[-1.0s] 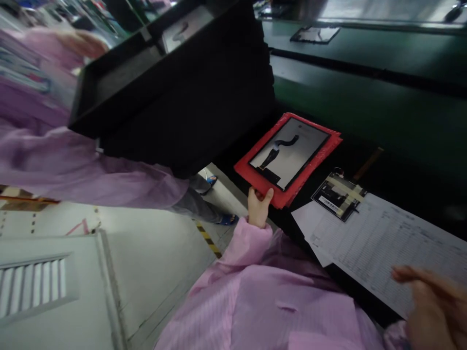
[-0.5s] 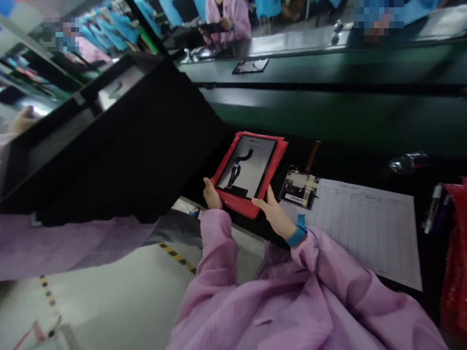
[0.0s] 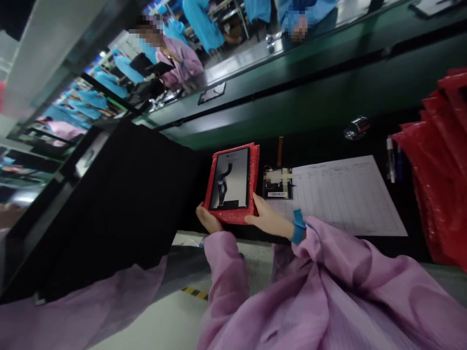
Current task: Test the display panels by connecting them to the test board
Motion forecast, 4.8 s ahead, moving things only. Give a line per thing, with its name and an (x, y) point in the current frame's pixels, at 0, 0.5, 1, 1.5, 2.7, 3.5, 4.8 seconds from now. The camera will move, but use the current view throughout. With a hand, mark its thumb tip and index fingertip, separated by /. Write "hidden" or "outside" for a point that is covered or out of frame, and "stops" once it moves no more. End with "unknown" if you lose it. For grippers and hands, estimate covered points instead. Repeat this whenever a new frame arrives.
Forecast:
display panel with flex cable: hidden outside outside outside outside (340, 192) (338, 190)
red bubble wrap sleeve: hidden outside outside outside outside (342, 195) (339, 194)
white printed paper form: (343, 197) (324, 199) (334, 202) (332, 202) (288, 216) stops
left hand: (195, 207)/(205, 202) (289, 226)/(270, 209) (289, 223)/(275, 207) (288, 222)/(278, 208) outside/(437, 187) (316, 206)/(302, 189) (422, 241)/(434, 228)
right hand: (245, 218)/(245, 193) (335, 234)/(341, 205) (334, 241)/(347, 208) (346, 220)/(356, 195) outside (378, 220)/(378, 205) unknown

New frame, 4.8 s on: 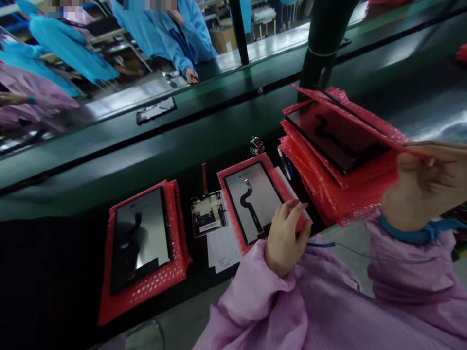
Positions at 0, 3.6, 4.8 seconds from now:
display panel on red bubble wrap: (358, 117) (308, 136) (308, 136)
left hand: (307, 219)/(309, 206) (246, 238)/(241, 227) (212, 189)/(209, 182)
right hand: (398, 152)/(400, 151) (255, 203)/(248, 203) unknown

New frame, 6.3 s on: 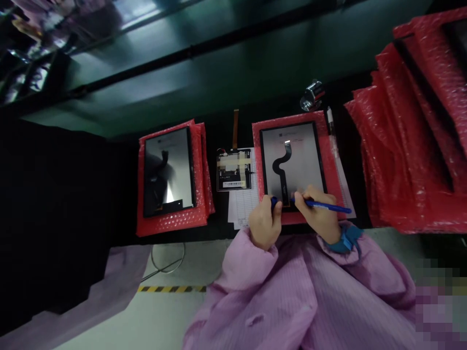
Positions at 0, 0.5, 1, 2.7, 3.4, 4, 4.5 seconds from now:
blue marker pen: (325, 205) (405, 236) (363, 229) outside outside (362, 229) (338, 223)
blue pen cap: (274, 202) (272, 201) (272, 201) (272, 202) (269, 200) (289, 216) (310, 234)
right hand: (297, 193)/(308, 207) (358, 218)/(351, 215) (338, 205)/(339, 207) unknown

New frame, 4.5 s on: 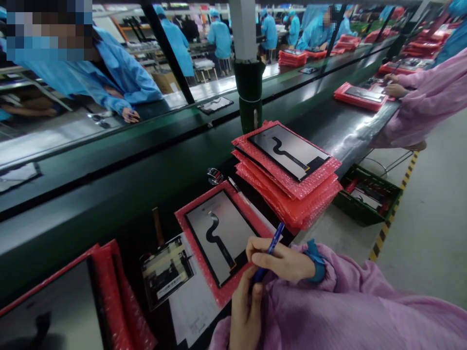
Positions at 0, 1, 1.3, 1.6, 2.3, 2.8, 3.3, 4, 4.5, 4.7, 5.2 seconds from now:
blue marker pen: (270, 250) (251, 197) (247, 186) stops
test board with orange flex cable: (166, 272) (166, 272) (169, 262) (168, 263) (165, 274) (172, 268) (156, 265) (162, 270) (170, 275) (174, 274) (175, 276)
left hand: (257, 282)/(253, 268) (161, 232)/(151, 229) (155, 238)/(144, 223) (151, 247)/(143, 236) (151, 263)/(157, 246) (169, 244)/(151, 228) (151, 230)/(139, 225) (166, 233)/(180, 231) (186, 232)/(191, 233) (186, 235)/(190, 240) (192, 243)/(193, 251)
right hand: (249, 258)/(254, 265) (232, 186)/(232, 176) (210, 213)/(203, 206) (209, 215)/(201, 208) (205, 217)/(199, 211) (207, 234)/(190, 225) (192, 231)/(195, 243) (195, 249)/(208, 246) (199, 245)/(208, 243) (197, 236)/(204, 237) (196, 239)/(204, 239)

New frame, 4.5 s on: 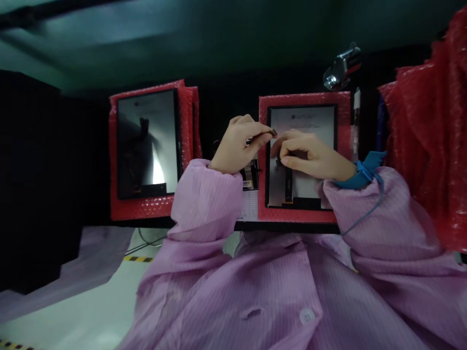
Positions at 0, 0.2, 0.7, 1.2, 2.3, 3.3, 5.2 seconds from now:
display panel with flex cable: (301, 157) (301, 157) (301, 157) (301, 157) (301, 157) (301, 157) (261, 133)
test board with orange flex cable: (248, 172) (249, 173) (246, 174) (246, 175) (246, 172) (237, 166) hidden
left hand: (274, 134)/(273, 139) (269, 137)/(268, 145) (268, 150)/(264, 159) (268, 149)/(265, 157) (274, 145)/(268, 150) (253, 188)/(257, 169) (212, 150)/(250, 132)
right hand: (280, 160)/(287, 166) (281, 148)/(286, 154) (278, 150)/(284, 157) (276, 150)/(282, 156) (276, 147)/(279, 154) (307, 117)/(296, 127) (275, 193)/(289, 146)

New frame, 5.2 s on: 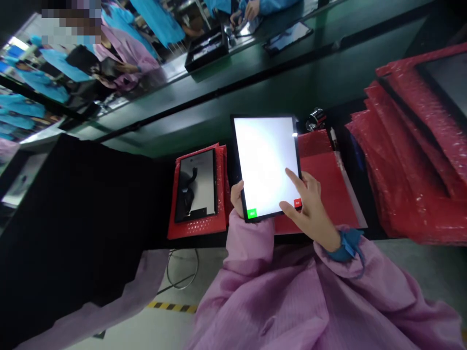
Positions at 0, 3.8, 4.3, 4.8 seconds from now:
display panel with flex cable: (268, 166) (278, 170) (281, 167) (284, 168)

